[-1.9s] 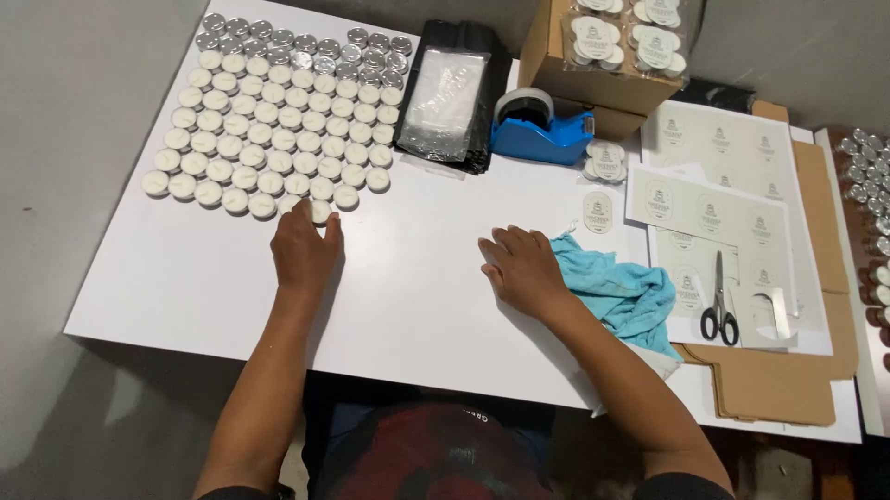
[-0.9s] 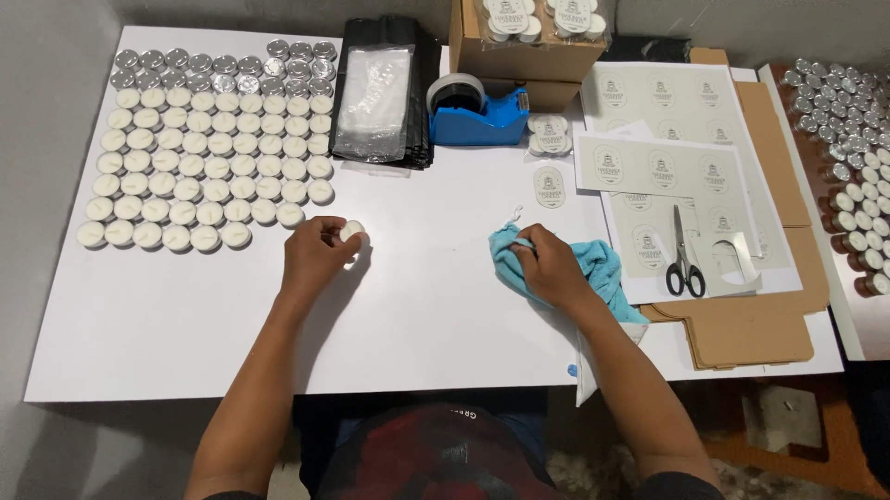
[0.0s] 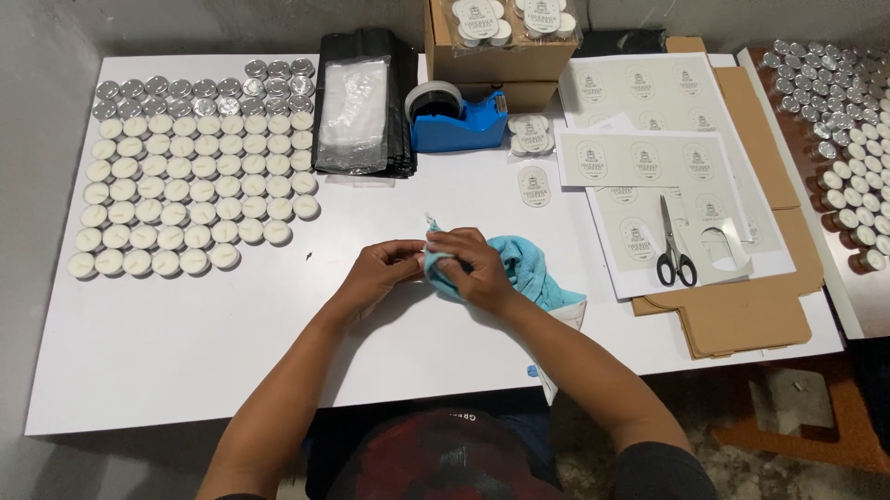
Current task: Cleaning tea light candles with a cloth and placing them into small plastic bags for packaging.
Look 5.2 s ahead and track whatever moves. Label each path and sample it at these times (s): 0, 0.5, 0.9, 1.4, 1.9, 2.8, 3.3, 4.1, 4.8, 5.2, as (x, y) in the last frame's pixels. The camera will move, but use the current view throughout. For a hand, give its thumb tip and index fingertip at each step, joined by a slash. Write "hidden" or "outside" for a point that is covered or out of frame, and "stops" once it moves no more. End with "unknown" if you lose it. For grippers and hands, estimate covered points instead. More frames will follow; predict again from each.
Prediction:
light blue cloth: (512, 274) (511, 272) (511, 271) (513, 272) (513, 271) (515, 273) (515, 273) (569, 290) (593, 291) (594, 291)
white tea light candle: (421, 260) (425, 263) (428, 266) (432, 269) (428, 262) (424, 273) (425, 267) (421, 218) (482, 171) (489, 167)
left hand: (434, 264)/(430, 246) (426, 272)/(428, 254) (432, 273)/(430, 253) (435, 280)/(431, 254) (433, 273)/(428, 247) (428, 280)/(434, 263) (427, 275)/(430, 251) (424, 229)/(415, 207) (485, 182)/(471, 157) (492, 179)/(480, 154)
right hand: (439, 257)/(428, 245) (429, 280)/(418, 256) (444, 261)/(433, 246) (445, 251)/(433, 248) (446, 250)/(433, 249) (441, 267)/(433, 252) (440, 260)/(429, 250) (490, 282)/(494, 273) (523, 262)/(528, 255) (523, 262)/(527, 255)

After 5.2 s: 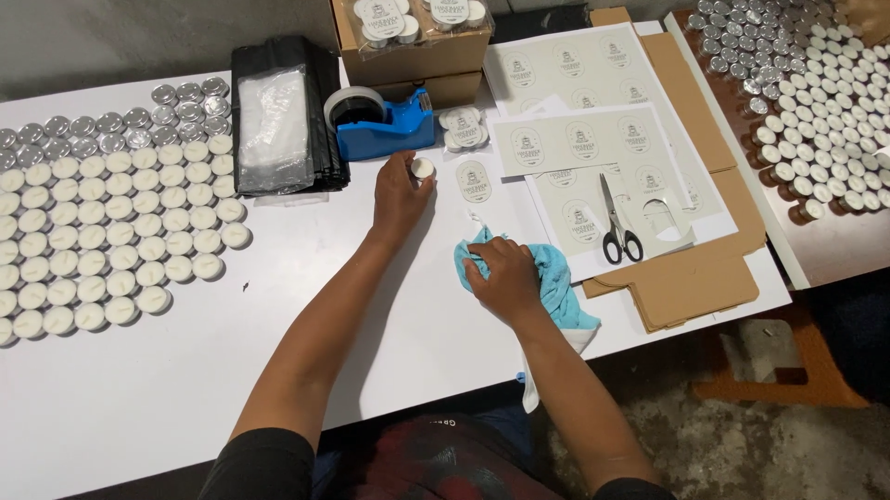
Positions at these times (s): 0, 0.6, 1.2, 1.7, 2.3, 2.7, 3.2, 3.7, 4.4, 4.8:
light blue cloth: (540, 281) (536, 277) (509, 276) (485, 270) (456, 271) (450, 279) (457, 281) (452, 275) stops
white tea light candle: (153, 299) (153, 299) (153, 299) (153, 299) (160, 307) (231, 311) (331, 280) (360, 278) stops
left hand: (429, 179)/(411, 156) (380, 225)/(365, 213) (279, 293)/(265, 289) (177, 314)/(134, 309) (175, 308)/(146, 306) (240, 320)/(221, 303) (335, 294)/(331, 270) (365, 290)/(364, 265) (370, 286)/(372, 264) (364, 272)/(368, 262)
right hand: (468, 260)/(472, 252) (465, 262)/(468, 253) (435, 268)/(437, 260) (410, 273)/(414, 264) (377, 286)/(380, 274) (367, 305)/(369, 294) (376, 285)/(371, 278) (370, 285)/(357, 276) (379, 261)/(361, 254) (370, 284)/(357, 268)

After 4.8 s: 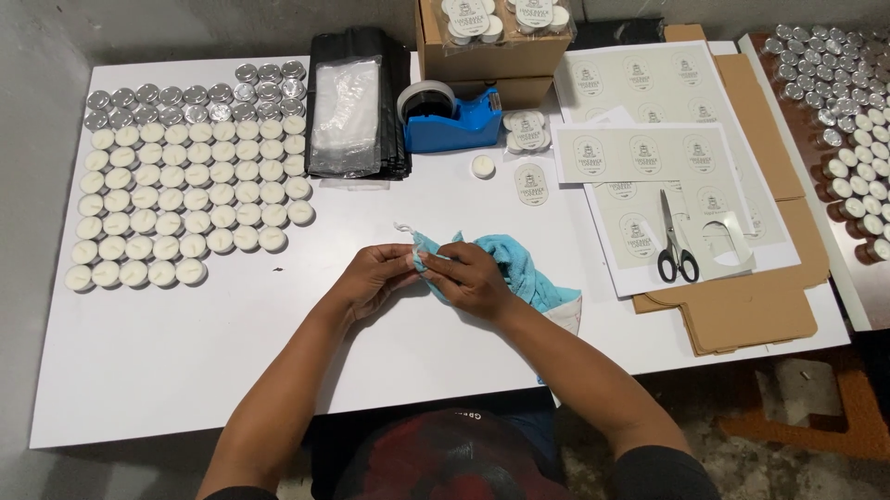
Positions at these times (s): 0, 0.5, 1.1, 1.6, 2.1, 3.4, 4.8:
light blue cloth: (508, 271) (509, 270) (510, 271) (554, 281) (595, 299) (584, 290) (567, 278)
white tea light candle: (416, 260) (415, 264) (420, 260) (424, 224) (453, 182) (459, 167) (459, 167)
left hand: (418, 259)/(421, 250) (410, 266)/(420, 259) (417, 266)/(425, 253) (424, 235)/(413, 212) (455, 196)/(438, 161) (357, 265)/(343, 251) (214, 279)/(173, 269)
right hand: (426, 270)/(417, 253) (432, 268)/(422, 252) (439, 256)/(423, 235) (475, 274)/(475, 265) (518, 278)/(517, 272) (510, 274)/(513, 268) (488, 267)/(491, 258)

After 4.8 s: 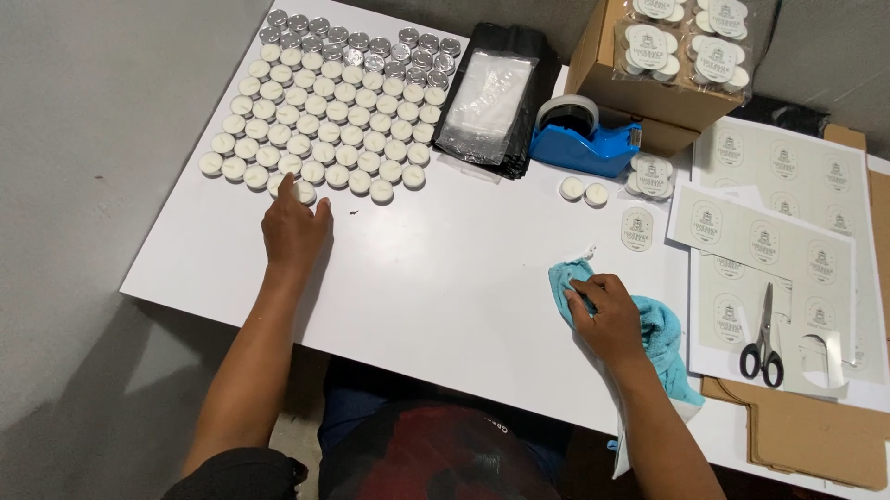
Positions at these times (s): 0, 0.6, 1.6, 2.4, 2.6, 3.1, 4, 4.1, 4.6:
light blue cloth: (645, 331) (644, 330) (643, 329) (632, 328) (630, 328) (624, 323) stops
white tea light candle: (303, 193) (305, 194) (443, 217) (533, 251) (540, 260) (532, 273) (533, 261) (532, 263) (530, 273)
left hand: (321, 205)/(292, 183) (314, 203)/(297, 189) (449, 226)/(438, 204) (536, 266)/(531, 245) (547, 274)/(540, 256) (540, 288)/(540, 267) (531, 265)/(534, 246) (532, 267)/(533, 249) (530, 286)/(532, 266)
right hand: (567, 291)/(572, 283) (567, 291)/(571, 284) (567, 288)/(569, 283) (573, 266)/(570, 262) (562, 268)/(561, 262) (551, 275)/(540, 262) (549, 273)/(547, 256) (546, 276)/(546, 256) (547, 280)/(541, 260)

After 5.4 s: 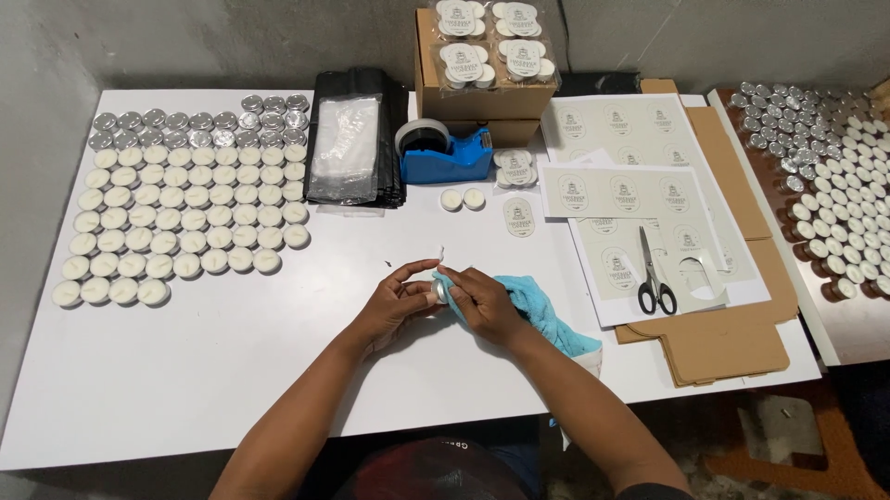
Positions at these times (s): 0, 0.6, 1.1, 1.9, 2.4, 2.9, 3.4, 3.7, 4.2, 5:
light blue cloth: (523, 307) (524, 306) (546, 316) (570, 320) (571, 323) (568, 319) stops
white tea light candle: (439, 290) (436, 283) (427, 260) (477, 221) stops
white tea light candle: (153, 292) (153, 292) (153, 292) (153, 292) (153, 292) (153, 292) (153, 292) (153, 292) (154, 292) (290, 295)
left hand: (436, 299)/(436, 264) (432, 285)/(439, 275) (434, 270)/(427, 248) (481, 233)/(464, 213) (467, 251)/(445, 225) (380, 286)/(352, 265) (255, 320)/(219, 315) (183, 309)/(139, 302) (170, 300)/(142, 291) (300, 303)/(275, 290)
right hand: (454, 287)/(439, 267) (444, 302)/(436, 274) (468, 304)/(462, 287) (494, 298)/(491, 292) stops

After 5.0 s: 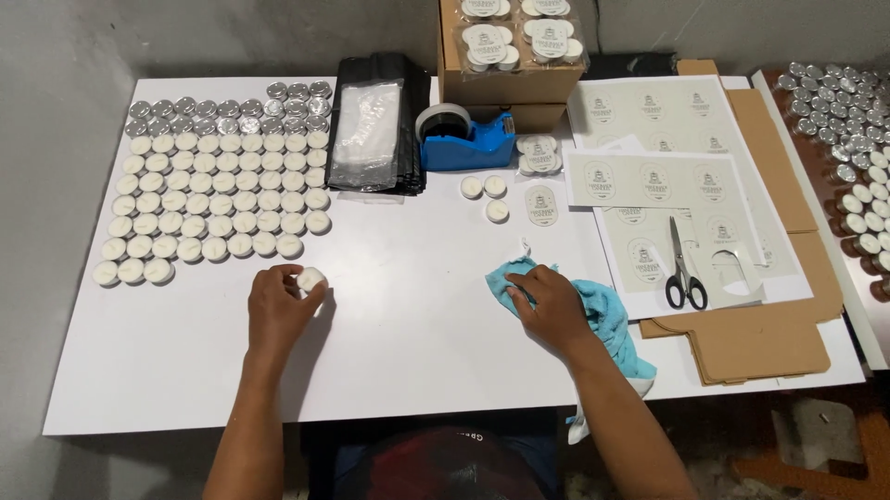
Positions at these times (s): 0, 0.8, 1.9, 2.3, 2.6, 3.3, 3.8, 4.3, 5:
light blue cloth: (587, 311) (569, 308) (545, 301) stops
white tea light candle: (310, 281) (455, 255) (455, 276) (459, 272) (450, 272) (443, 280) (451, 268) (454, 276) (459, 266)
left hand: (320, 289)/(296, 276) (458, 273)/(451, 251) (459, 285)/(459, 264) (463, 281)/(459, 265) (457, 268)/(458, 262) (447, 279)/(459, 275) (449, 278)/(455, 262) (452, 296)/(453, 269) (462, 282)/(457, 260)
right hand: (510, 288)/(509, 282) (508, 263)/(504, 257) (469, 272)/(456, 255) (474, 264)/(458, 250) (465, 275)/(454, 256) (463, 288)/(452, 261) (470, 279)/(461, 248) (472, 279)/(456, 255) (476, 277)/(464, 252)

